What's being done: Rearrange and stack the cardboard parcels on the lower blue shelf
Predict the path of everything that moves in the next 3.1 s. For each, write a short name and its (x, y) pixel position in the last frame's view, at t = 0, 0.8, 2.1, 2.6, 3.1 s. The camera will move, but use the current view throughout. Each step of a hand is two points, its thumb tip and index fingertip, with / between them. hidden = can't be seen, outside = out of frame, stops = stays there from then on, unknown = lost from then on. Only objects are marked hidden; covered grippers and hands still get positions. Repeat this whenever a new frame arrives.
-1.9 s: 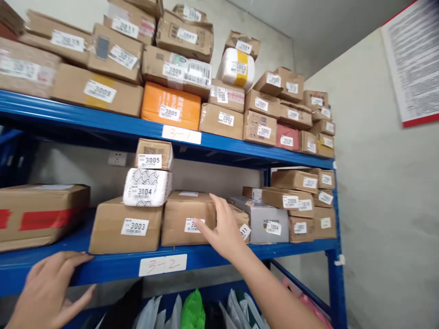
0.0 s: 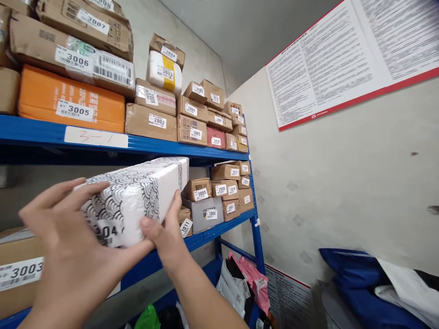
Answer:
small brown cardboard box labeled 3005: (198, 189) (195, 186) (213, 170) (212, 174) (212, 174)
white wave-patterned parcel labeled 3004: (134, 201) (160, 180) (204, 186) (192, 188) (192, 188)
left hand: (149, 224)/(97, 181) (158, 195)/(145, 164) (208, 201)/(193, 174) (190, 215)/(183, 185) (6, 295)/(16, 240)
right hand: (137, 224)/(176, 190) (190, 189)/(206, 174) (211, 169)/(220, 161) (233, 183)/(237, 179) (105, 254)/(133, 204)

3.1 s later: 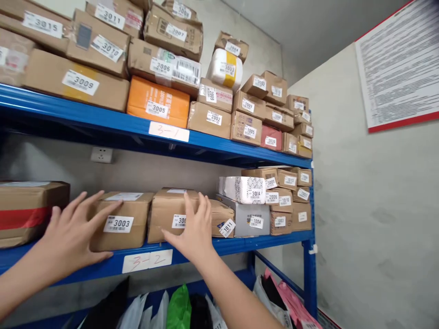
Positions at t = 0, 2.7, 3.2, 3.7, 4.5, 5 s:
brown cardboard box labeled 3003: (119, 220) hidden (183, 179) (192, 180) (201, 180) (207, 182)
brown cardboard box labeled 3001: (173, 216) (173, 216) (173, 216) (189, 221) (199, 221) (206, 220)
worn brown parcel with blue logos, labeled 1011: (222, 220) (267, 256) (255, 174) (250, 162) (248, 163) (282, 154)
right hand: (163, 230)/(186, 193) (275, 274)/(301, 253) (261, 189)/(288, 167) (254, 166)/(269, 145) (253, 170)/(265, 144) (307, 149)/(306, 137)

